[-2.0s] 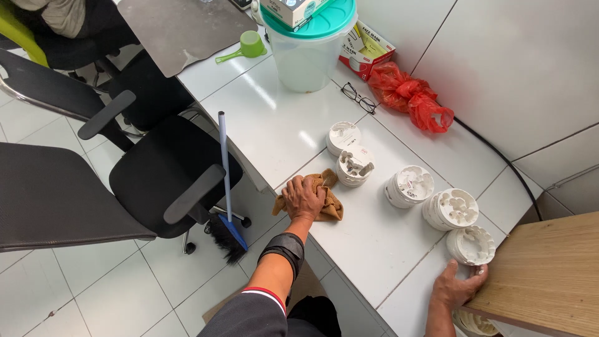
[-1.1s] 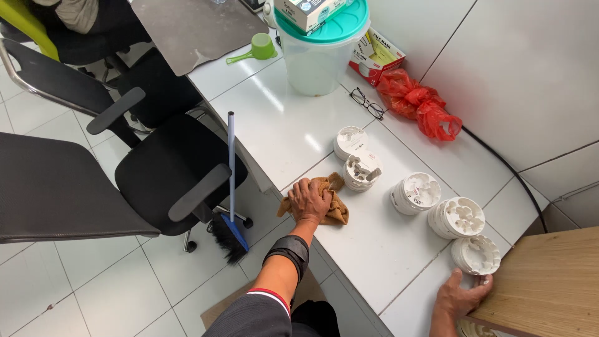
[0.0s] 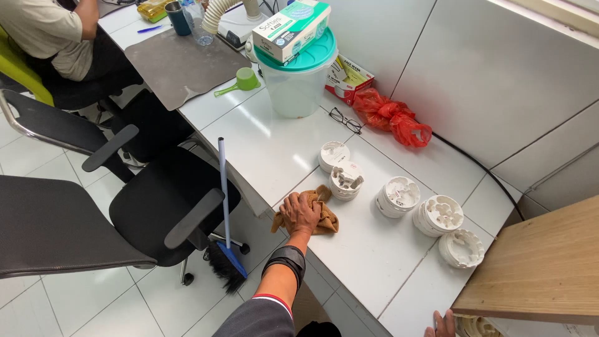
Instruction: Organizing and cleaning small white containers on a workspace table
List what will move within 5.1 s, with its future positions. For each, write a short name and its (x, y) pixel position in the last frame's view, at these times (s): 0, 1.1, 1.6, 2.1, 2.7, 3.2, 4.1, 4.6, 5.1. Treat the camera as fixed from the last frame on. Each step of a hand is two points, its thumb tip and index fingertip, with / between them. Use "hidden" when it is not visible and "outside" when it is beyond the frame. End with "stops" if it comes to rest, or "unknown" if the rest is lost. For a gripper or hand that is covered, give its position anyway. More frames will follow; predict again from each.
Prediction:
short stack of white hollow rings: hidden outside outside outside (588, 324) outside outside outside outside
left hand: (314, 202)/(305, 197) (301, 212)/(293, 207) unknown
right hand: (427, 322)/(435, 312) (414, 314)/(426, 299) outside (548, 336)/outside (552, 335)/(577, 336) outside (535, 333)/outside (510, 328)/outside (513, 329)/outside

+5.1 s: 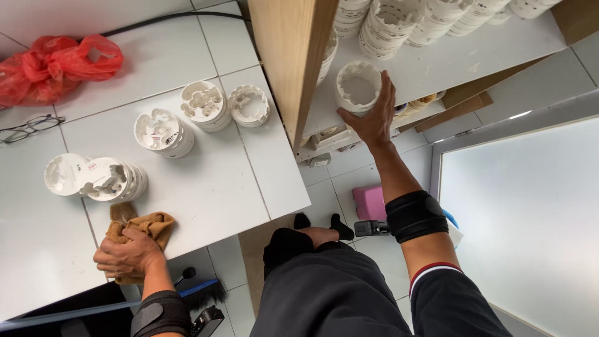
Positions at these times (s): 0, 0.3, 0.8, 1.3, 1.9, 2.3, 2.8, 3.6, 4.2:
short stack of white hollow rings: (358, 87) (360, 89) (356, 134) (242, 188) (177, 187) (121, 184) (78, 181) (36, 179) (43, 183)
left hand: (126, 235)/(117, 241) (127, 233)/(117, 241) (127, 233)/(118, 242) (134, 228)/(123, 234) (136, 228)/(128, 234) (136, 227)/(124, 234) stops
right hand: (340, 111)/(386, 73) (345, 112)/(382, 77) (326, 138)/(360, 113) (251, 205)/(248, 175) (198, 202)/(176, 171) (145, 202)/(116, 168) (106, 201)/(75, 159) (78, 189)/(18, 158) (83, 190)/(27, 166)

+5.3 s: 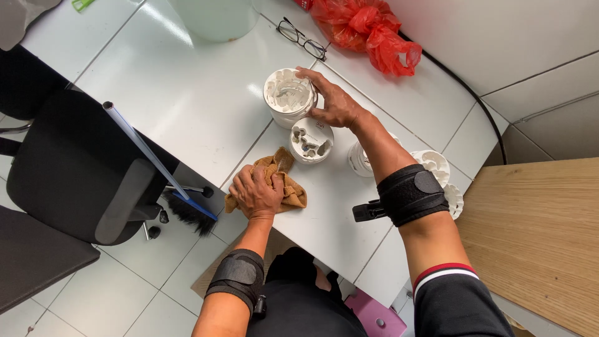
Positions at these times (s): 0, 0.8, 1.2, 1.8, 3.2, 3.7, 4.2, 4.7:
short stack of white hollow rings: (288, 93) (285, 93) (295, 89) (297, 91) (302, 92) (303, 95) (296, 98) (298, 90)
right hand: (310, 117)/(297, 74) (297, 90)/(309, 59) (312, 85)/(316, 60) (302, 94)/(334, 71) (314, 101)/(332, 81) (316, 98)/(327, 90) (310, 90)/(320, 81) (315, 84)/(323, 85)

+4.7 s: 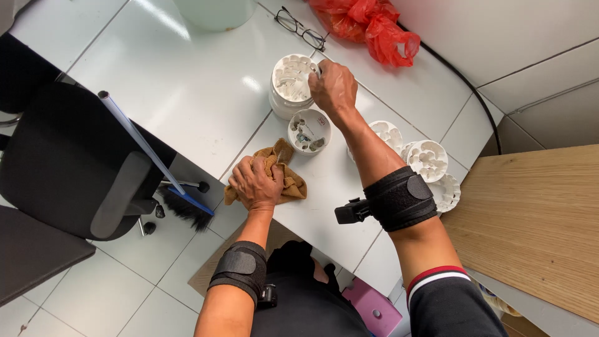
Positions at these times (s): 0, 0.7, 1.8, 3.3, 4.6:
right hand: (312, 74)/(320, 75) (309, 79)/(319, 82) (307, 71)/(314, 76) (301, 137)/(326, 126) (274, 117)/(275, 71)

